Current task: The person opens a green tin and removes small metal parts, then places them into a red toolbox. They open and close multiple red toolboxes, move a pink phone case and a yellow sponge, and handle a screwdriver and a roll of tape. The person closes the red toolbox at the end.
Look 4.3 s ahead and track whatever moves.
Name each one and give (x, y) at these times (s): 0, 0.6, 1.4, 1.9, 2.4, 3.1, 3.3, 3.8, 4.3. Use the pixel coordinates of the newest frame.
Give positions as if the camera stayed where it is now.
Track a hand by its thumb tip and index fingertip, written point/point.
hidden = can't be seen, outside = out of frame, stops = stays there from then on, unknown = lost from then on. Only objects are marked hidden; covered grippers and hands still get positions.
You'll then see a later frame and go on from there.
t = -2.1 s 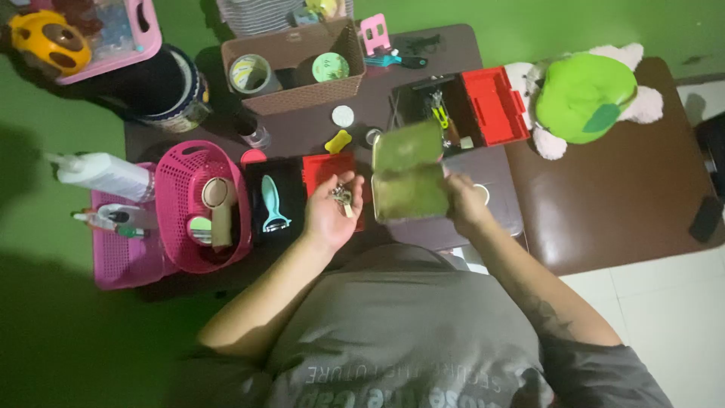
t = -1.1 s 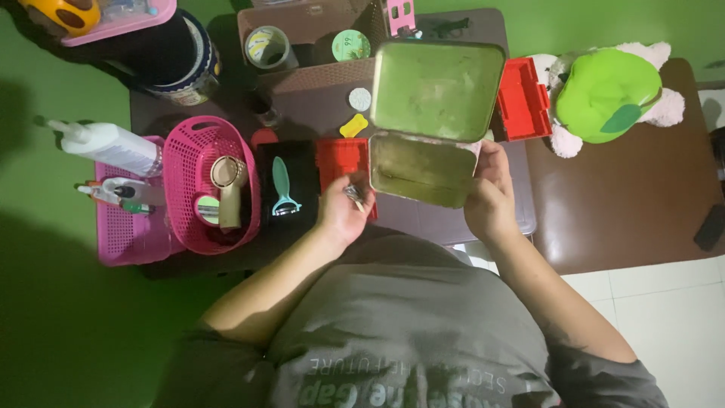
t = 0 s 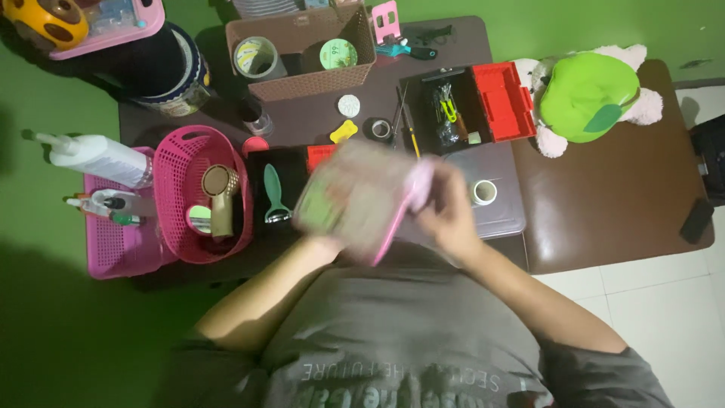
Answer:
hinged tin with green interior and pink exterior: (362, 202) (412, 200) (402, 184) stops
bunch of small metal screws: hidden (344, 196) (362, 187) (368, 199) (397, 205) (467, 207) (477, 216) (450, 225) (467, 232)
small flat cream strip: hidden (351, 211) (363, 207) (367, 223) (395, 229) (541, 188) (547, 179) (544, 213) (622, 236)
left hand: (348, 185)/(347, 191) (339, 179)/(356, 172) (331, 159)/(378, 153) (342, 170)/(386, 172) (381, 172)/(414, 180) (428, 180)/(483, 174) (436, 192)/(494, 179) (436, 201)/(468, 199) (458, 205)/(483, 218)
right hand: (413, 206)/(426, 168) (444, 217)/(442, 215) (420, 190)/(421, 170) (371, 212)/(368, 206) (415, 195)/(413, 186) (524, 181)/(523, 172) (535, 171)/(532, 169) (535, 204)/(536, 198) (586, 250)/(584, 256)

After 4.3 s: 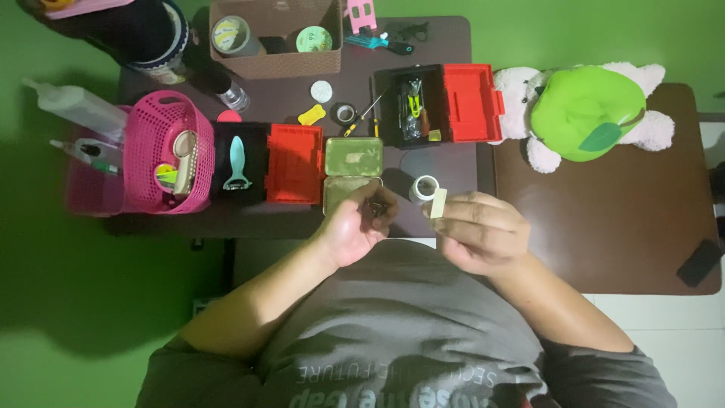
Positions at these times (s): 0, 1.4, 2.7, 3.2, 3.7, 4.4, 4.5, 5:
bunch of small metal screws: (376, 209) (379, 202) (389, 198) (388, 198) (392, 199) stops
small flat cream strip: (438, 203) (351, 144) stops
left hand: (373, 182)/(392, 197) (367, 176)/(386, 180) (371, 171)/(410, 164) (365, 170)/(412, 174) stops
right hand: (442, 226)/(434, 230) (377, 193)/(393, 196) (440, 169)/(439, 161) (392, 220)/(392, 212) (442, 169)/(438, 165) (442, 177)/(440, 178) (443, 175)/(441, 176) (431, 190)/(434, 184)

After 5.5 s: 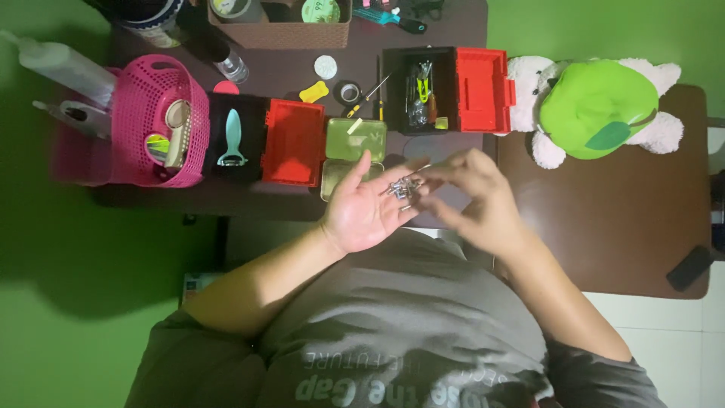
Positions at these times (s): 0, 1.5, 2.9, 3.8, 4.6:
left hand: (366, 154)/(423, 160) (384, 163)/(435, 172) (376, 159)/(433, 167) (367, 154)/(429, 161) (360, 150)/(414, 149)
right hand: (419, 201)/(422, 173) (427, 189)/(429, 182) (445, 173)/(433, 167) (450, 172)/(445, 164) (433, 168)/(433, 162)

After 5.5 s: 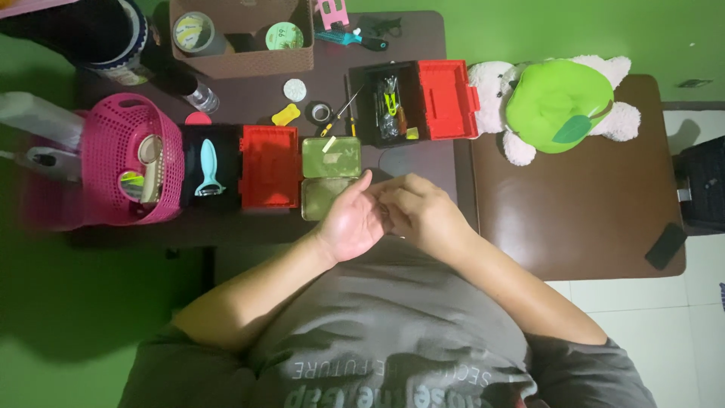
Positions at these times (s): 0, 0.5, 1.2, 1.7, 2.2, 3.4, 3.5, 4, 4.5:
left hand: (365, 171)/(402, 184) (359, 173)/(390, 183) (351, 173)/(397, 175) (350, 172)/(400, 172) (352, 171)/(400, 174) (347, 172)/(397, 175) (346, 171)/(398, 173) (344, 172)/(397, 172) (351, 174)/(401, 172)
right hand: (390, 208)/(382, 202) (401, 190)/(408, 180) (421, 171)/(426, 162) (413, 192)/(416, 184) (408, 206)/(402, 186) (393, 204)/(394, 200) (397, 197)/(394, 194) (396, 207)/(396, 191) (391, 202)/(396, 193)

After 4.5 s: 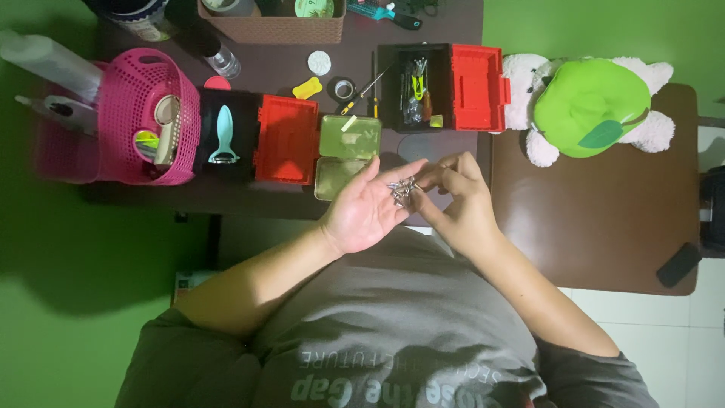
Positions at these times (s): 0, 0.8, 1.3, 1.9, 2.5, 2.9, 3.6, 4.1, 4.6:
bunch of small metal screws: (403, 190) (402, 179) (408, 167) (415, 170) (409, 180) (400, 186) (393, 193) (396, 193) (401, 190)
left hand: (373, 158)/(426, 161) (374, 141)/(431, 149) (382, 128)/(437, 136) (386, 135)/(440, 146) (379, 144)/(433, 153) (370, 152)/(424, 156) (369, 161)/(423, 166) (366, 159)/(421, 167) (361, 153)/(419, 161)
right hand: (411, 191)/(418, 183) (431, 178)/(440, 173) (438, 189)/(443, 191) (426, 174)/(430, 155) (415, 186)/(427, 164) (406, 194)/(410, 177) (402, 195)/(401, 185) (413, 193)/(408, 181) (430, 199)/(438, 177)

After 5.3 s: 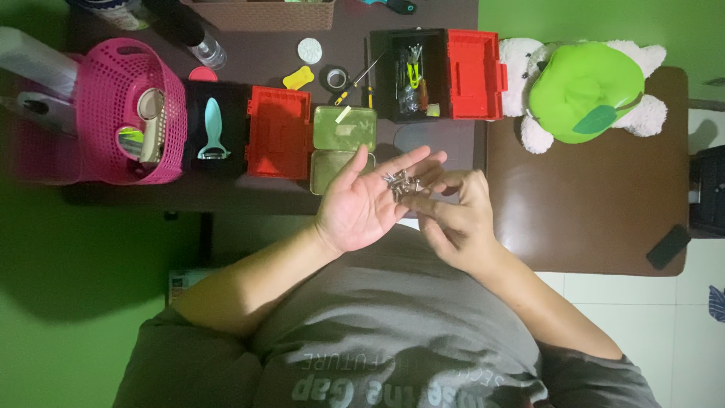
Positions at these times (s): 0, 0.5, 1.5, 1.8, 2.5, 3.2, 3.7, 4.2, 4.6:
bunch of small metal screws: (403, 185) (402, 185) (404, 201) (404, 202) (402, 197) (391, 163) hidden hidden hidden
left hand: (359, 144)/(428, 148) (361, 142)/(429, 147) (371, 156)/(433, 172) (371, 157)/(432, 173) (363, 152)/(431, 166) (389, 143)/(406, 153) (456, 168)/(449, 172) (445, 165)/(450, 162) (439, 172)/(452, 170)
right hand: (420, 211)/(408, 203) (426, 196)/(430, 170) (421, 201)/(415, 192) (419, 206)/(415, 196) (423, 194)/(426, 180) (472, 181)/(471, 170) (447, 186)/(445, 181) (453, 182)/(450, 177) (444, 186)/(441, 180)

